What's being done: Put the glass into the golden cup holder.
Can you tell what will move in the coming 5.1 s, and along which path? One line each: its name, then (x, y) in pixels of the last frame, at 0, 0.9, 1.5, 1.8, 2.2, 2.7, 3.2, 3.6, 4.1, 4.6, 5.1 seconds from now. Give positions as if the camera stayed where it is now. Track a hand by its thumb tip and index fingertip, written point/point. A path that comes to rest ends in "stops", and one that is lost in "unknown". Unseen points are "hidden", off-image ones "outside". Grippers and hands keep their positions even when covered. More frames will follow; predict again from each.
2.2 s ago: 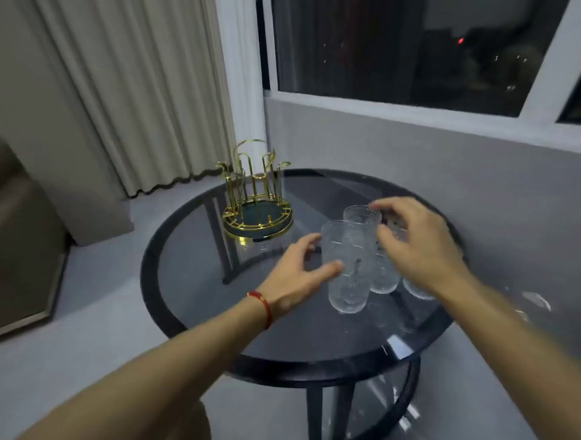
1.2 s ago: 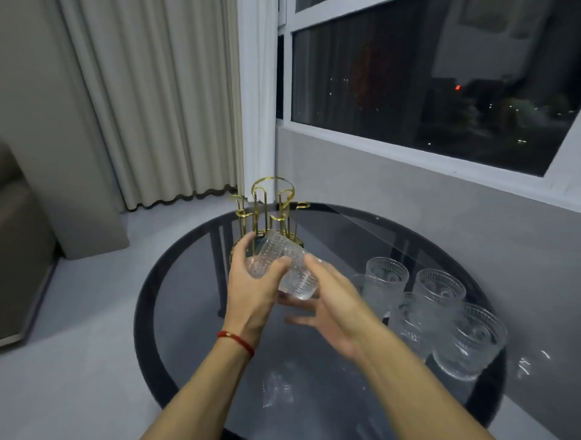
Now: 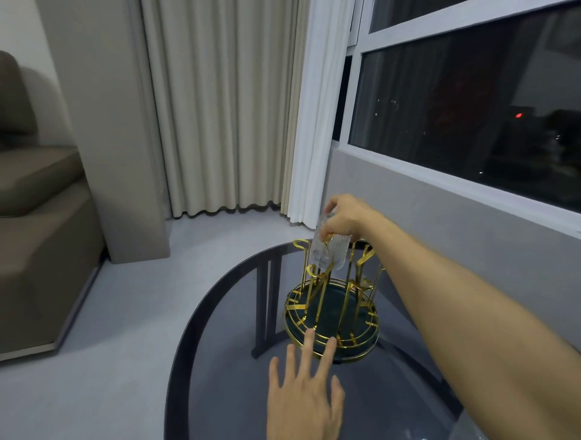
clear ribbed glass: outside outside outside outside outside (460, 281) (381, 233) (362, 252) (364, 259) stops
left hand: (339, 351)/(334, 310) (327, 367)/(326, 325) outside/(467, 378) outside/(458, 384) (463, 430)/(398, 364) (368, 400)/(352, 342) (365, 398)/(350, 341) (365, 397)/(350, 338) (360, 394)/(346, 338) (363, 396)/(347, 349) outside
right hand: (319, 239)/(325, 214) (367, 231)/(363, 219) outside outside (459, 416)/(441, 382) (458, 266)/(496, 240) (378, 226)/(386, 199) (364, 254)/(353, 224) (375, 251)/(372, 227) (498, 340)/(473, 333) outside

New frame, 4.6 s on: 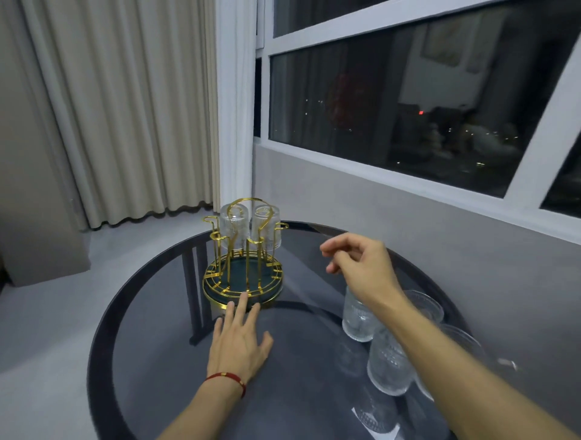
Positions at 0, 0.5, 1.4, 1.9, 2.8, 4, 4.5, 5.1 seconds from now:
clear ribbed glass: (393, 361) (393, 361) (300, 310) (298, 266) (209, 213) (210, 237) stops
clear ribbed glass: (454, 358) (454, 358) (454, 358) (454, 358) (454, 358) (454, 358) (454, 358) (468, 359)
left hand: (270, 327)/(258, 297) (428, 388)/(386, 314) (322, 323)/(286, 293) (260, 319)/(252, 288) (261, 329)/(254, 294) (254, 330)/(250, 306) (330, 351)/(325, 327) (376, 384)/(349, 342)
right hand: (343, 257)/(323, 252) (467, 348)/(454, 335) (325, 315)/(303, 310) (301, 269)/(317, 245) (194, 208)/(205, 181) (232, 287)/(220, 271) (429, 350)/(448, 318) (440, 363)/(465, 325)

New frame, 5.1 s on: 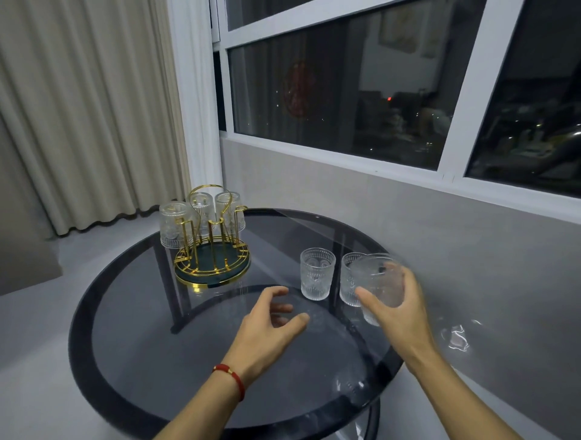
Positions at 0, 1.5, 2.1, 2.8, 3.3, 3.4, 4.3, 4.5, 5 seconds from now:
clear ribbed glass: (379, 288) (239, 206) (239, 223) stops
clear ribbed glass: (355, 279) (355, 279) (355, 279) (355, 279) (355, 279) (358, 277) (251, 273) (237, 265) (185, 209)
left hand: (308, 313)/(291, 289) (230, 291)/(215, 268) (231, 292)/(213, 267) (232, 302)/(234, 277) (315, 305)/(316, 281) (319, 304)/(320, 280) (249, 271)/(232, 257) (223, 263)/(217, 256) (223, 303)/(208, 269)
right hand: (356, 292)/(381, 265) (227, 196)/(253, 176) (226, 216)/(248, 194) (302, 279)/(291, 259) (340, 292)/(376, 262) (341, 293)/(367, 271) (267, 271)/(265, 269) (249, 263)/(257, 251) (174, 200)/(188, 173)

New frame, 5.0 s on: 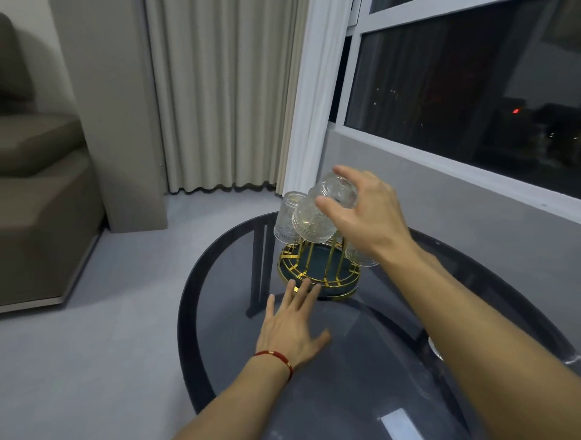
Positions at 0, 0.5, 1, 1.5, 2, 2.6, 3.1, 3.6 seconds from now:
clear ribbed glass: (324, 210) (303, 234) stops
clear ribbed glass: (466, 325) (466, 325) (466, 325) (466, 325) (421, 327) (399, 277) (353, 226) (336, 249)
left hand: (329, 327)/(317, 279) (327, 325)/(314, 278) (325, 308)/(311, 281) (356, 321)/(351, 294) (422, 339)/(379, 285) (350, 302)/(341, 274) (344, 331)/(339, 284) (339, 333)/(340, 293)
right hand: (317, 197)/(335, 166) (296, 214)/(310, 201) (305, 233)/(317, 208) (455, 338)/(517, 309) (406, 357)/(426, 316) (402, 281)/(424, 244) (350, 209)/(363, 187) (334, 227)/(336, 216)

